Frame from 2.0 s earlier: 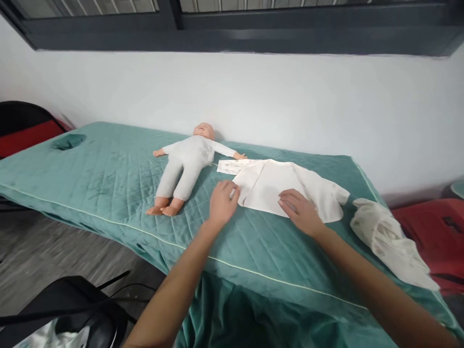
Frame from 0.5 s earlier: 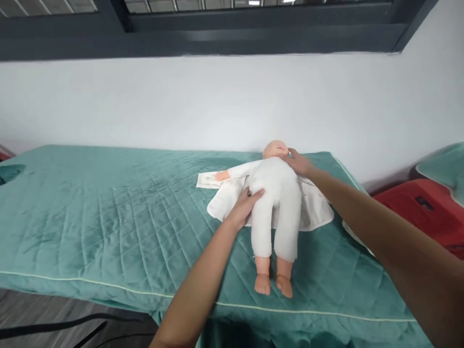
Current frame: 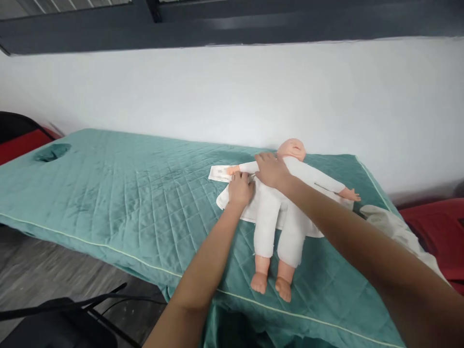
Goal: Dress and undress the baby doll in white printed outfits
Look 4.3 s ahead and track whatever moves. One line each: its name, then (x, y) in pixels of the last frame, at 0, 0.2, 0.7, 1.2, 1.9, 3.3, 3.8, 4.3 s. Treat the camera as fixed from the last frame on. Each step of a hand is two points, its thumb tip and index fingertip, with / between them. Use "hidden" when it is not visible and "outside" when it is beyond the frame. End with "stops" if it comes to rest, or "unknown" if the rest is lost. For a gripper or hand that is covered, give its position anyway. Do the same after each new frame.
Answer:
baby doll with white cloth body: (288, 189) (286, 186) (290, 190) (292, 188) (293, 191) (277, 187) (275, 188) (269, 179)
white printed baby shirt: (254, 203) (252, 202) (255, 201) (255, 200) (255, 196) (267, 179) (264, 185) (260, 177)
left hand: (252, 182)/(249, 176) (249, 178)/(249, 178) (234, 173)/(235, 172) (236, 172)/(236, 173) (241, 180)/(235, 176) (276, 191)/(278, 186) (255, 206)/(251, 214) (325, 182)/(327, 180)
right hand: (258, 170)/(257, 160) (252, 173)/(251, 167) (255, 173)/(257, 167) (253, 174)/(258, 171) (312, 170)/(308, 165) (298, 174)/(300, 167) (292, 180)/(296, 170) (290, 182)/(288, 169)

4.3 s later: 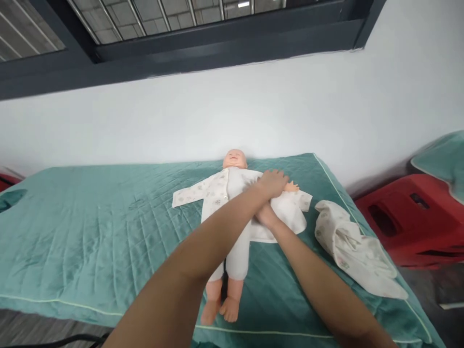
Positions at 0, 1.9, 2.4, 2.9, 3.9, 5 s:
baby doll with white cloth body: (232, 192) (232, 198) (230, 202) (227, 207) stops
white printed baby shirt: (225, 191) hidden (244, 196) (227, 198) (218, 200) (230, 201)
left hand: (282, 187)/(285, 183) (278, 187)/(275, 188) unknown

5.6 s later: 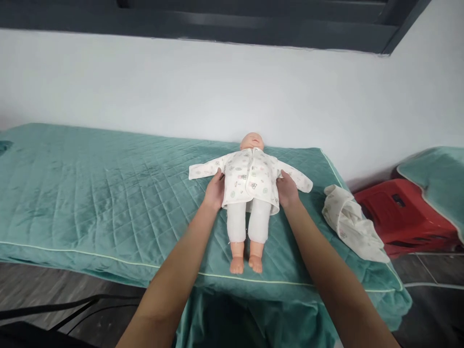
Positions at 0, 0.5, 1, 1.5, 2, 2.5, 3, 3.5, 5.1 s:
baby doll with white cloth body: (250, 184) (253, 174) stops
white printed baby shirt: (251, 176) (254, 168) (254, 170) (254, 170) (253, 169) (250, 165) (251, 165) (251, 165) (256, 169)
left hand: (224, 168)/(234, 169) (234, 155)/(240, 154) (198, 157)/(202, 154) (191, 158)/(193, 155) (191, 161)/(184, 157) (227, 157)/(228, 151) (240, 165)/(243, 159) (242, 165)/(245, 161) (233, 200)/(235, 182)
right hand: (280, 171)/(273, 170) (279, 159)/(272, 157) (303, 161)/(299, 156) (312, 163)/(307, 157) unknown

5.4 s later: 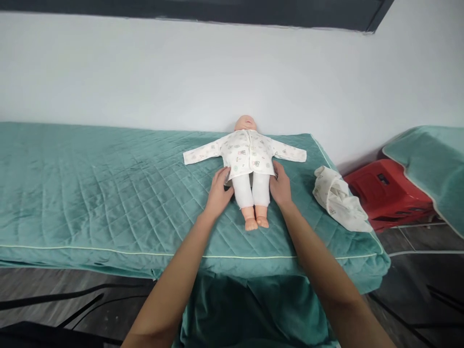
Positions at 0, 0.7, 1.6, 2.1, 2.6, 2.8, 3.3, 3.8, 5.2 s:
white printed baby shirt: (247, 154) (246, 151) (223, 157) stops
white printed baby pants: (339, 199) (339, 199) (339, 199) (316, 195) (257, 227) hidden hidden hidden (232, 219)
left hand: (231, 187)/(232, 168) (230, 169)/(231, 172) (199, 179)/(203, 195) (240, 182)/(238, 188) (251, 166)/(238, 155) unknown
right hand: (270, 174)/(270, 162) (270, 171)/(269, 173) (310, 190)/(313, 183) (310, 185)/(314, 178) (295, 209)/(279, 185) unknown

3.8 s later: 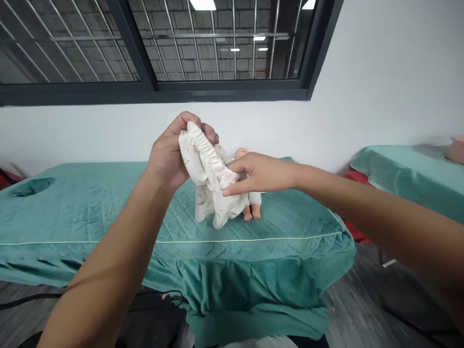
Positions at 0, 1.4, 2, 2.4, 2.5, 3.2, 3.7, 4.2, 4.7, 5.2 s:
white printed baby pants: (212, 177) (236, 193) (236, 198) (243, 196) (241, 195) (252, 209) (256, 220) (257, 213) (252, 201) (251, 194)
left hand: (201, 133)/(196, 132) (239, 175)/(240, 170) (237, 177)/(246, 175) (243, 190)/(247, 184) (242, 184)/(245, 179) (252, 192)/(258, 193) (257, 206)/(256, 207) (264, 200)/(264, 199) (254, 186)/(254, 181) (251, 178)/(252, 174)
right hand: (224, 190)/(230, 185) (240, 186)/(240, 188) (242, 195)/(239, 192) (250, 167)/(243, 170) (247, 174)/(241, 178) (259, 193)/(257, 192) (263, 214)/(266, 215) (268, 209)/(267, 204) (262, 196)/(261, 191) (262, 192)/(261, 189)

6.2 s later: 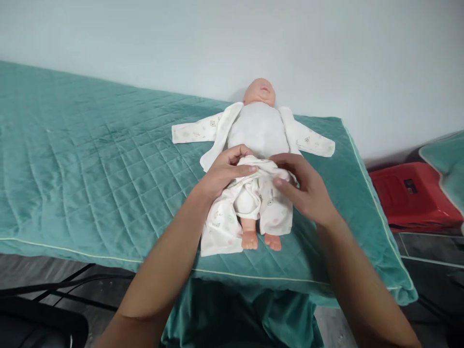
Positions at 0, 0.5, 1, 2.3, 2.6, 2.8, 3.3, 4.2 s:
white printed baby pants: (252, 198) (253, 195) (254, 195) (261, 191) (256, 194) (259, 194) (263, 210) (251, 226)
left hand: (259, 170)/(250, 164) (258, 188)/(260, 179) (252, 163)/(254, 162) (248, 164)/(248, 164) (244, 160)/(243, 162) (247, 164)/(248, 162) (261, 206)/(258, 199) (233, 250)/(231, 240)
right hand: (272, 181)/(274, 164) (270, 158)/(281, 161) (255, 167)/(252, 164) (255, 171)/(253, 165) (254, 178)/(245, 165) (257, 169)/(251, 160) (249, 188)/(252, 184) (254, 211)/(256, 207)

